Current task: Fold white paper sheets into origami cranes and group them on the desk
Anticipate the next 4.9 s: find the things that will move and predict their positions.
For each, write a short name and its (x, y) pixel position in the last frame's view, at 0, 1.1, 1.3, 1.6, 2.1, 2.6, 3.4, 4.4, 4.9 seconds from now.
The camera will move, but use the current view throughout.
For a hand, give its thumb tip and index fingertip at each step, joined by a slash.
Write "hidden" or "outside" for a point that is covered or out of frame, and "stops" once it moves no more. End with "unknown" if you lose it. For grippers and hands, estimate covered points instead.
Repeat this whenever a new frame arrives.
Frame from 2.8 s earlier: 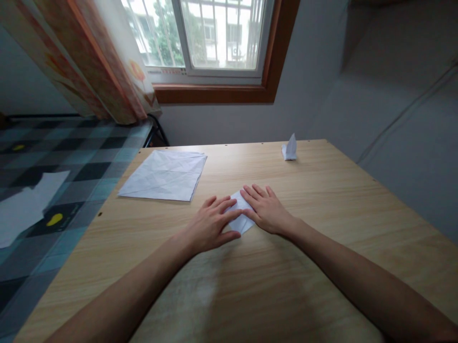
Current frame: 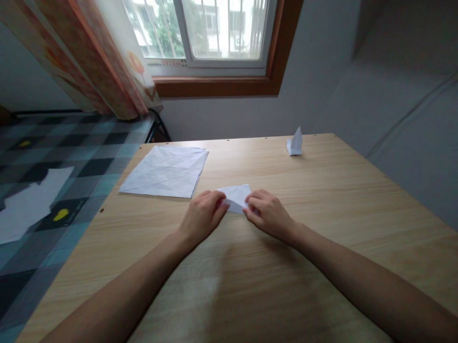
white folded origami paper: (235, 199) (241, 207) (242, 208) (242, 208) (238, 205) (238, 206) (238, 210) (238, 200) (242, 199)
left hand: (228, 205)/(227, 202) (232, 220)/(239, 207) (232, 224)/(240, 209) (230, 221)/(240, 209) (236, 223)/(238, 207) (237, 229)/(239, 202) (232, 215)/(221, 217) (227, 210)/(225, 215) (232, 215)/(225, 221)
right hand: (245, 210)/(248, 214) (259, 206)/(244, 205) (260, 201)/(244, 194) (254, 203)/(246, 205) (246, 204)/(243, 199) (252, 208)/(244, 210) (247, 227)/(251, 218) (243, 217)/(239, 201) (237, 218)/(237, 212)

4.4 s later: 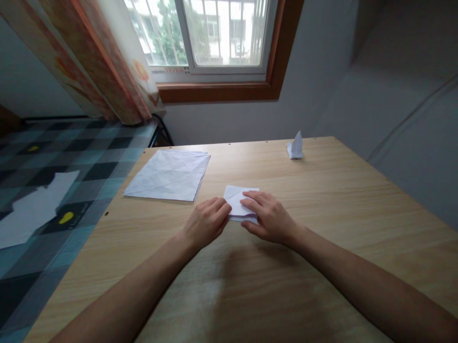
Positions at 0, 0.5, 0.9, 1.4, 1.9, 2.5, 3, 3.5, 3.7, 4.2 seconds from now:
left hand: (229, 212)/(227, 218) (234, 218)/(227, 223) (237, 222)/(235, 218) (224, 219)/(229, 213) (231, 213)/(229, 212) (227, 208)/(234, 190) (219, 200)/(218, 177) (227, 206)/(221, 210) (234, 213)/(236, 210) (230, 224)/(242, 214)
right hand: (245, 220)/(241, 204) (239, 221)/(239, 215) (235, 227)/(233, 215) (247, 220)/(245, 217) (250, 222)/(256, 224) (247, 221)/(242, 225) (252, 232)/(236, 235) (241, 228)/(232, 223) (246, 227)/(234, 219) (252, 220)/(252, 223)

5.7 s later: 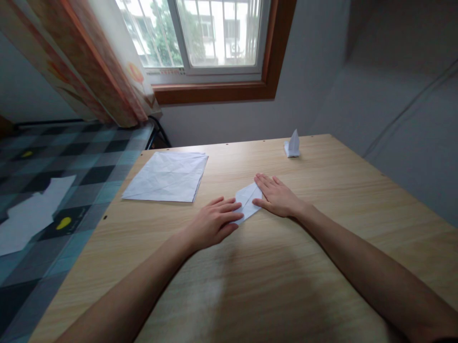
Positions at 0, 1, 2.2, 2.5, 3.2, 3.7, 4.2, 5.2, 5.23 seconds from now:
white folded origami paper: (246, 202) (243, 206) (245, 211) (245, 214) (241, 218) (241, 219) (248, 198) (240, 212) (240, 212)
left hand: (237, 226)/(244, 219) (237, 226)/(242, 214) (243, 240)/(243, 210) (243, 239)/(241, 208) (229, 210)/(224, 215) (234, 216)/(232, 210) (231, 211)/(228, 196) stops
right hand: (252, 199)/(254, 179) (254, 206)/(245, 202) (256, 202)/(244, 195) (260, 213)/(242, 204) (252, 204)/(253, 211) (247, 213)/(250, 208) (257, 192)/(260, 185) (247, 210)/(248, 196) (247, 209)/(247, 196)

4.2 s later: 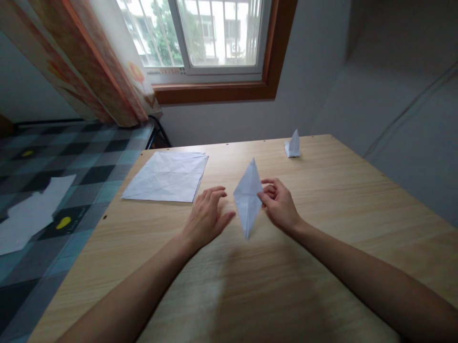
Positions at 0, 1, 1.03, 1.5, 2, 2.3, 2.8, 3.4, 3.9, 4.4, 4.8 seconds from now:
white folded origami paper: (248, 198) (241, 212) (241, 212) (240, 213) (238, 212) (241, 213) stops
left hand: (231, 212)/(228, 196) (232, 212)/(230, 200) (232, 212)/(231, 199) (226, 210)/(231, 212) (236, 220)/(230, 208) (230, 210)/(221, 199) (235, 219)/(234, 219) (236, 222)/(243, 222) (235, 225)/(245, 218) (236, 224)/(245, 217) (240, 224)/(242, 219)
right hand: (258, 193)/(261, 186) (247, 210)/(248, 197) (247, 210)/(248, 197) (255, 209)/(249, 212) (251, 219)/(245, 221) (245, 232)/(246, 232) (247, 223)/(245, 225) (249, 214)/(249, 215) (251, 208)/(242, 198) (249, 211)/(243, 212) (248, 211)/(247, 214)

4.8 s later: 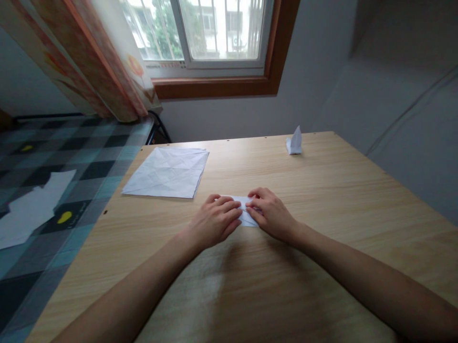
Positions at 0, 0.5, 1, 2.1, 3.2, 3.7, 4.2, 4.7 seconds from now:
white folded origami paper: (244, 211) (242, 219) (243, 224) (240, 194) (242, 205) (245, 207) (244, 211) (242, 210)
left hand: (241, 221)/(242, 216) (238, 214)/(234, 208) (245, 234)/(235, 204) (238, 214)/(231, 188) (233, 215)/(242, 214) (238, 218)/(243, 211) (235, 214)/(239, 216) (237, 212)/(237, 206)
right hand: (248, 208)/(247, 211) (244, 213)/(245, 198) (245, 217)/(242, 199) (247, 199)/(242, 198) (247, 208)/(245, 202) (253, 200)/(246, 202) (248, 206)/(247, 206) (242, 204)/(242, 196)

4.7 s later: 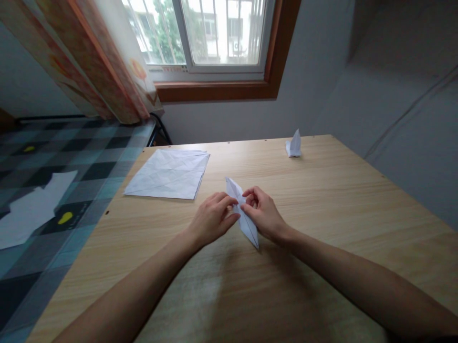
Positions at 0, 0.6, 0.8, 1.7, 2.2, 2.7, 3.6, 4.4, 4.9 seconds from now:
white folded origami paper: (242, 212) (236, 202) (236, 201) (228, 194) (231, 197) (235, 203) (235, 208) (239, 209) (239, 207)
left hand: (237, 213)/(237, 208) (237, 202)/(221, 188) (236, 201)/(220, 193) (235, 201)/(237, 204) (238, 206)/(241, 206) (241, 204)/(240, 207) (235, 200)/(226, 199) (234, 209)/(233, 197) (237, 204)/(225, 202)
right hand: (242, 205)/(242, 198) (239, 204)/(245, 199) (238, 202)/(244, 202) (241, 209)/(235, 210) (244, 206)/(236, 192) (241, 202)/(245, 201) (241, 203)/(242, 198) (247, 205)/(240, 200) (242, 202)/(247, 194)

